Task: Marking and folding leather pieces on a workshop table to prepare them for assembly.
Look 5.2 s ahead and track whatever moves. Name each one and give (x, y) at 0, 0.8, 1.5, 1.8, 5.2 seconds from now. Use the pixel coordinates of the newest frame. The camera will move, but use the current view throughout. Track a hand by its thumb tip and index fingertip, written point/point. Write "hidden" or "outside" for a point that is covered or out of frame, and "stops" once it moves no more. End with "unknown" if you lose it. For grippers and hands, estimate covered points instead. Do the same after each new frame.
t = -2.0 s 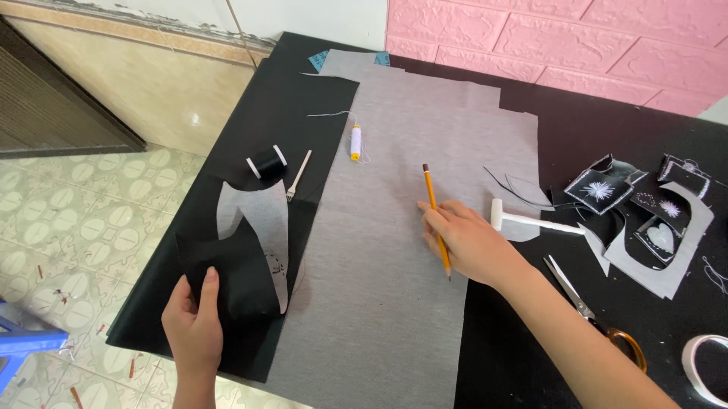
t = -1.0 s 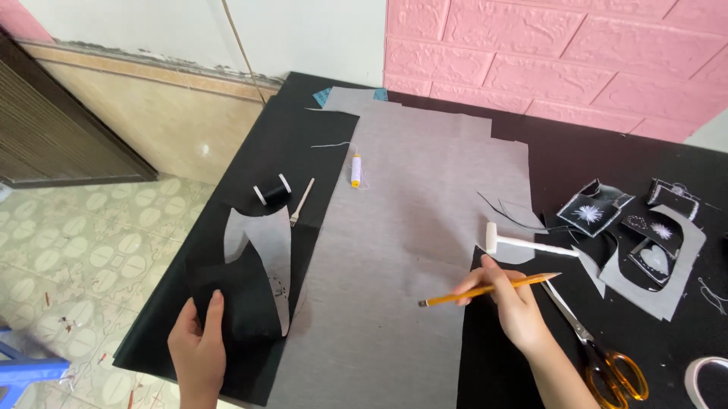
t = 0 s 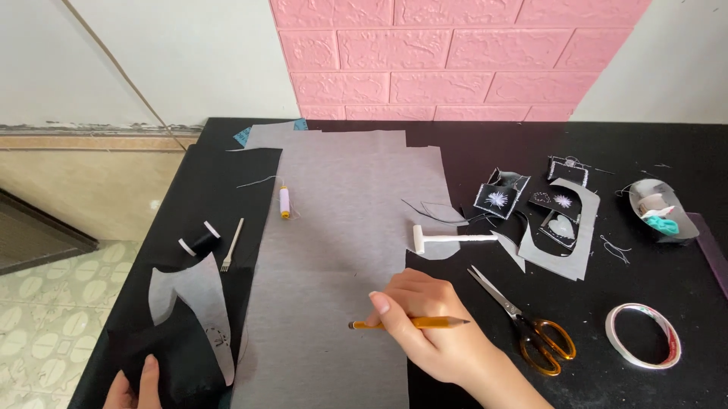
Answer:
yellow pencil: (409, 324) (389, 340) (401, 309) (406, 311) (443, 273)
stitched gray and black leather strip: (191, 329) (190, 393) (219, 376) (216, 351) (225, 340)
left hand: (151, 358)/(157, 374) outside outside outside unknown
right hand: (379, 296)/(377, 332) (374, 323)/(376, 346) (386, 297)/(384, 323) (398, 288)/(385, 313) (445, 254)/(452, 270)

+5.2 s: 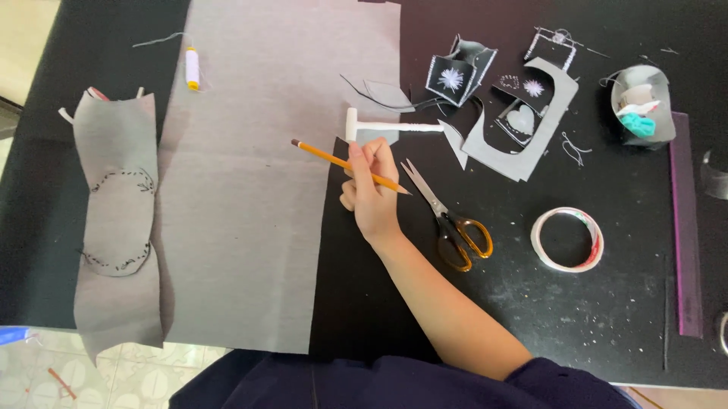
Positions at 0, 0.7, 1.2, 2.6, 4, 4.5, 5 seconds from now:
yellow pencil: (351, 167) (350, 180) (350, 184) (354, 175) (344, 230) (327, 250) (288, 280)
right hand: (357, 144)/(363, 164) (353, 151)/(362, 184) (358, 160)/(342, 176) (367, 155)/(347, 173) (330, 215)/(328, 231) (314, 235)/(310, 253) (288, 263)/(283, 271)

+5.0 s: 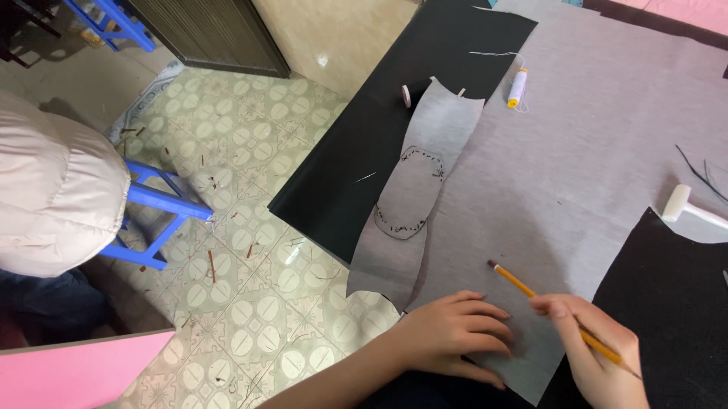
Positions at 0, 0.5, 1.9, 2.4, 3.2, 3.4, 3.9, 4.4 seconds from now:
yellow pencil: (564, 318) (598, 290) (570, 322) (604, 298) (486, 319) (602, 295) (610, 312) (703, 373)
stitched gray and black leather strip: (408, 192) (408, 192) (416, 189) (400, 185) (394, 187) (399, 183) (408, 180) (408, 180)
left hand: (500, 393)/(502, 355) (507, 359)/(500, 349) (377, 251)/(369, 242) (361, 250)/(353, 232) (322, 242)/(333, 230) (320, 240)/(324, 224) (407, 267)/(414, 260) (551, 334)/(549, 271)
right hand: (577, 304)/(556, 306) (600, 281)/(574, 276) (560, 327)/(541, 300) (577, 291)/(563, 276) (485, 306)/(468, 299) (581, 288)/(562, 280) (578, 315)/(559, 294) (702, 356)/(673, 336)

